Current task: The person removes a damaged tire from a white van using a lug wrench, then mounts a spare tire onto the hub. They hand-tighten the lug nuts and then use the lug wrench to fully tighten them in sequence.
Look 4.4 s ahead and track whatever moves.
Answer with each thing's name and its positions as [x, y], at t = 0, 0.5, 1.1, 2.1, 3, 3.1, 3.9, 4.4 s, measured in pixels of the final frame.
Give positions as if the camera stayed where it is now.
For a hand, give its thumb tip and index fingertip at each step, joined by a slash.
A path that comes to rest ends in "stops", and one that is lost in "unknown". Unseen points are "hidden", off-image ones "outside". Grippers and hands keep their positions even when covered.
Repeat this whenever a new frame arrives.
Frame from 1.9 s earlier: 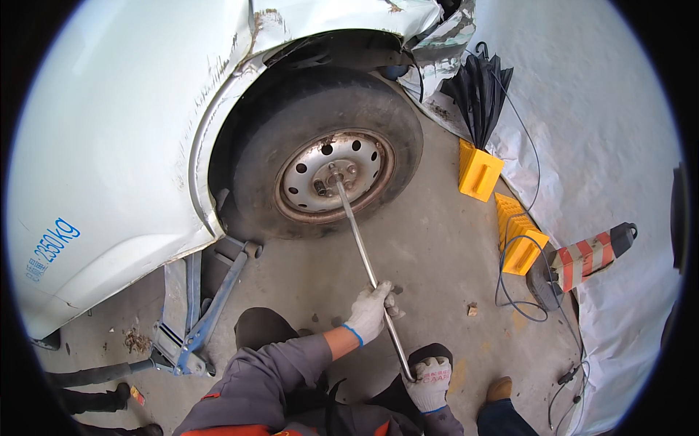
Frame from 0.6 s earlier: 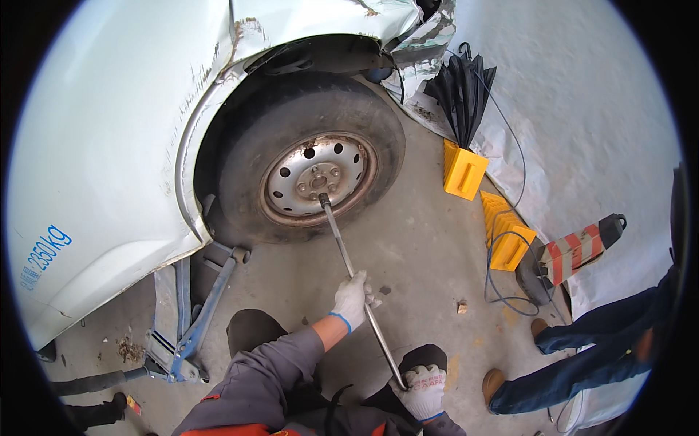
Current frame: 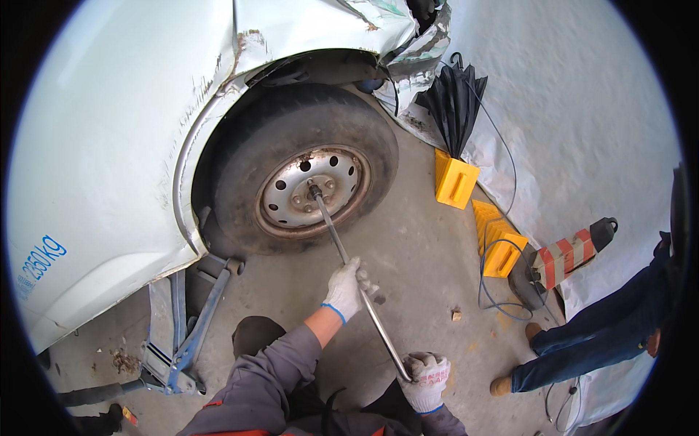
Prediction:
left hand: [356, 258]/[362, 264] [412, 330]/[414, 340] [403, 311]/[404, 320] [392, 296]/[396, 302] [388, 298]/[390, 310] [395, 309]/[397, 322] [396, 304]/[396, 312] [389, 301]/[390, 307]
right hand: [399, 368]/[407, 361] [386, 402]/[380, 382] [397, 395]/[391, 383] [410, 383]/[403, 370] [401, 375]/[376, 383] [415, 369]/[381, 376] [421, 370]/[415, 360] [411, 377]/[414, 354]

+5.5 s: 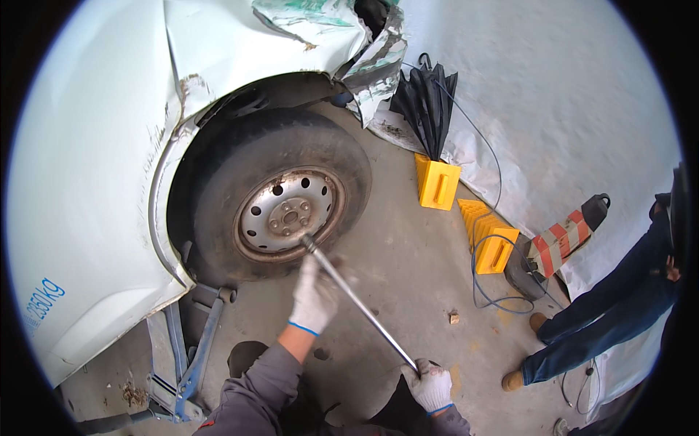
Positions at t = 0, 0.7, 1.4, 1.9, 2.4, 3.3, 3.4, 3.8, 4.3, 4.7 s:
long L-shaped steel lug wrench: [363, 306] [542, 277] [484, 234] [369, 160] [340, 131] [377, 160] [387, 160] [382, 195] [368, 171] [279, 145]
dark metal wrench socket: [308, 242] [373, 318] [373, 305] [294, 222] [286, 219] [285, 220] [291, 218] [288, 220] [273, 236] [272, 238]
left hand: [313, 262]/[334, 264] [377, 317]/[378, 316] [380, 308]/[378, 313] [303, 220]/[306, 229] [291, 214]/[295, 219] [292, 215]/[294, 224] [294, 212]/[296, 222] [297, 220]/[296, 231] [283, 233]/[284, 240] [273, 237]/[281, 239]
right hand: [402, 370]/[415, 373] [479, 338]/[447, 345] [405, 278]/[392, 289] [387, 45]/[416, 21] [344, 29]/[357, 8] [422, 86]/[430, 76] [430, 91]/[436, 82] [440, 138]/[444, 133] [410, 92]/[417, 76] [279, 67]/[276, 23]

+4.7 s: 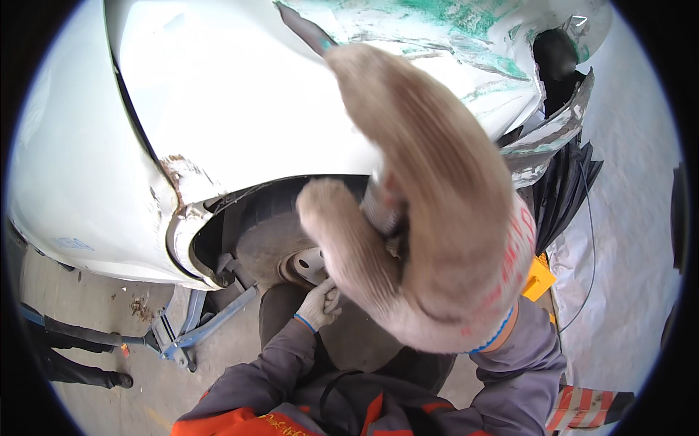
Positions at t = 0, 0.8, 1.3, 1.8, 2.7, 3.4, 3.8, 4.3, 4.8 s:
long L-shaped steel lug wrench: [371, 218] [419, 312] [442, 321] [362, 306] [430, 292] [447, 305] [218, 225] [446, 295] [436, 310]
dark metal wrench socket: [333, 277] [330, 277] [337, 305] [342, 284] [329, 283] [353, 289] [352, 283] stops
left hand: [334, 278]/[340, 284] [348, 275]/[343, 279] [348, 304]/[345, 310] [345, 285]/[346, 288] [338, 282]/[336, 288] [362, 295]/[358, 296] [356, 288]/[355, 292] stops
right hand: [371, 186]/[385, 70] [503, 295]/[512, 291] [529, 280]/[535, 273] [367, 287]/[372, 245] [483, 267]/[479, 260] [499, 280]/[496, 275] [326, 281]/[332, 263] [500, 276]/[496, 278] [493, 291]/[483, 296]

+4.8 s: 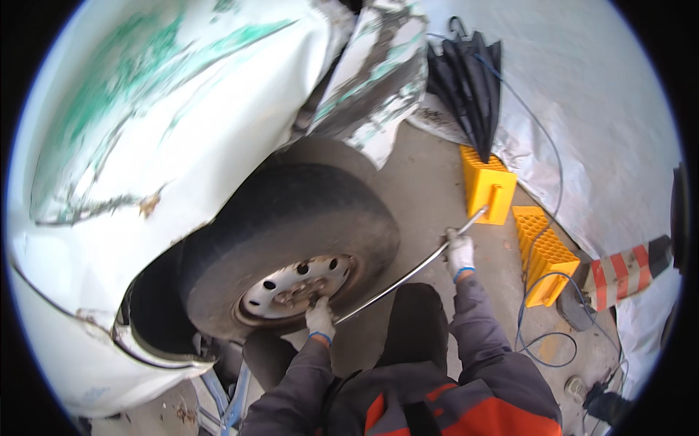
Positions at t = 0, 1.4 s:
long L-shaped steel lug wrench: [404, 278] [391, 241]
left hand: [325, 297]/[323, 302] [336, 288]/[339, 290]
right hand: [449, 228]/[442, 237] [380, 195]/[380, 186]

